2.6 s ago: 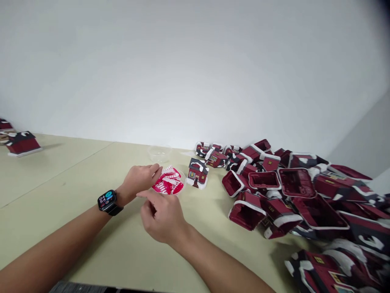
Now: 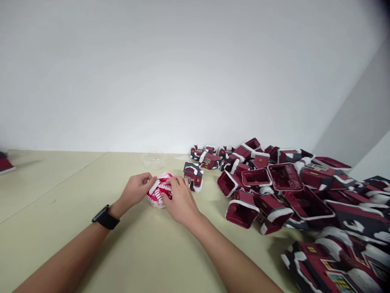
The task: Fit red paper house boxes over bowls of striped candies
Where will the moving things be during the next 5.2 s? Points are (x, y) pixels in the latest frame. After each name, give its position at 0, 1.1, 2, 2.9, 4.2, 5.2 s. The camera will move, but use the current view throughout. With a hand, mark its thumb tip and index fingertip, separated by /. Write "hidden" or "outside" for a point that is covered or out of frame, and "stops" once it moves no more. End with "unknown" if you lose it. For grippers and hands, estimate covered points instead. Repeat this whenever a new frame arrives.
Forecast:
clear bowl of red-and-white striped pieces: (160, 191) (160, 194) (160, 194) (162, 194) (161, 196) (164, 202)
left hand: (156, 177)/(146, 187) (164, 178)/(170, 173) (164, 177)/(163, 185) (166, 180)/(173, 182) (166, 180)/(162, 190) (165, 183)/(165, 194)
right hand: (164, 192)/(165, 183) (163, 184)/(162, 174) (163, 184)/(165, 183) (165, 183)/(164, 176) (163, 186)/(165, 187) (161, 189)/(166, 193)

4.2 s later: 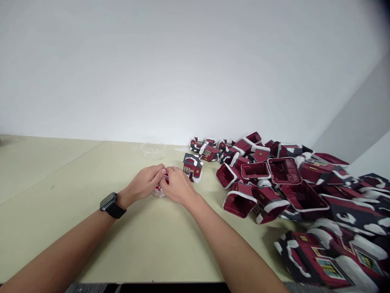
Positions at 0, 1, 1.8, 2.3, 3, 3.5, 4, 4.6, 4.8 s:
clear bowl of red-and-white striped pieces: (160, 186) (163, 190) (162, 192) (162, 195) (162, 194) (166, 190) (167, 190) (167, 193) (166, 194)
left hand: (166, 170)/(161, 180) (165, 172)/(165, 183) (164, 172)/(160, 183) (166, 172)/(156, 182) (165, 170)/(156, 181) (173, 166)/(164, 174) (173, 163)/(170, 170) (176, 167)/(174, 178) (176, 166)/(172, 179)
right hand: (162, 176)/(164, 176) (161, 178)/(165, 183) (159, 178)/(164, 183) (159, 178)/(163, 187) (159, 176)/(164, 183) (167, 171)/(168, 178) (171, 168)/(170, 174) (171, 176)/(166, 176) (170, 176)/(167, 177)

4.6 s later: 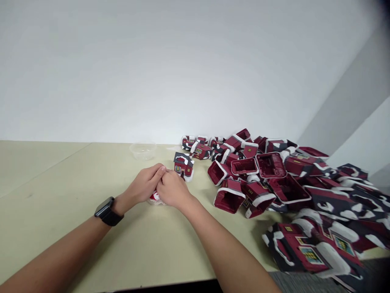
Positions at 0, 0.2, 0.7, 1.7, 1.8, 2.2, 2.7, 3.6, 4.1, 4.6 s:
left hand: (165, 168)/(164, 179) (165, 167)/(161, 180) (164, 167)/(161, 180) (160, 163)/(160, 178) (159, 163)/(161, 177) (157, 162)/(156, 177) (157, 164)/(160, 172) (162, 166)/(157, 181) (162, 165)/(159, 180) (164, 168)/(158, 180)
right hand: (160, 177)/(156, 178) (159, 177)/(157, 178) (159, 176)/(158, 180) (158, 169)/(161, 176) (159, 168)/(162, 176) (160, 166)/(163, 175) (159, 166)/(165, 173) (163, 165)/(167, 168) (164, 165)/(166, 170) (166, 169)/(165, 173)

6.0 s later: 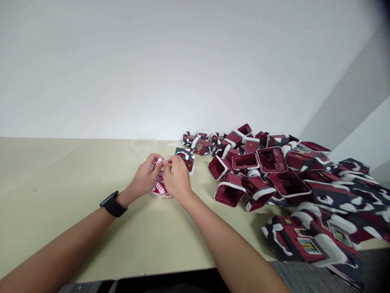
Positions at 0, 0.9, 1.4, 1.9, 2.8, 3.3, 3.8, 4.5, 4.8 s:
clear bowl of red-and-white striped pieces: (161, 186) (161, 186) (161, 186) (161, 186) (161, 186) (161, 186) (167, 175) (161, 162) (151, 157)
small red house with snowy dark roof: (185, 160) (185, 160) (185, 160) (185, 160) (183, 157) (182, 159) (186, 157) (189, 150) (179, 153)
red-and-white striped awning piece: (158, 162) (157, 161) (157, 162) (157, 166) (165, 164) (170, 163) (192, 187) (166, 159) (160, 157)
left hand: (163, 161)/(163, 163) (161, 160)/(162, 164) (161, 163)/(162, 163) (166, 166)/(167, 164) (167, 166)/(165, 165) (163, 167)/(169, 163) (180, 189)/(194, 184) (161, 162)/(165, 159) (157, 160)/(160, 156)
right hand: (166, 162)/(167, 165) (166, 162)/(166, 162) (168, 163)/(167, 160) (169, 163)/(165, 160) (184, 153)/(180, 150) (185, 163)/(188, 149) (185, 162)/(192, 149) (192, 149)/(198, 142) (181, 154)/(187, 142)

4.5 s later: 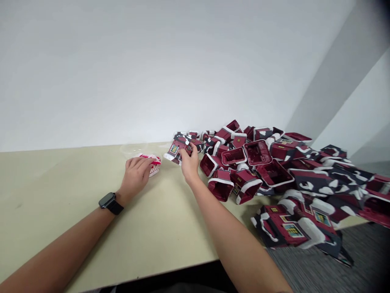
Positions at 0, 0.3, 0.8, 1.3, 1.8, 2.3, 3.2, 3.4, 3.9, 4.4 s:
clear bowl of red-and-white striped pieces: (150, 165) (139, 161) stops
small red house with snowy dark roof: (179, 151) (169, 155) (160, 161) (156, 164) (155, 165) stops
red-and-white striped awning piece: (155, 162) (149, 160) (146, 159) (149, 161) stops
left hand: (150, 166)/(155, 161) (147, 164)/(149, 159) (144, 164)/(147, 158) (145, 164)/(149, 160) (143, 165)/(149, 159) (139, 166)/(150, 158) (141, 165)/(148, 163) (143, 164)/(147, 160) (144, 163)/(144, 155) (147, 163)/(147, 156)
right hand: (181, 149)/(187, 142) (170, 155)/(176, 143) (161, 161)/(166, 146) (154, 164)/(160, 150) (154, 163)/(159, 151) (152, 163)/(159, 153) (153, 161)/(156, 156) (151, 162)/(157, 157) (150, 162)/(155, 154) (151, 163)/(155, 154)

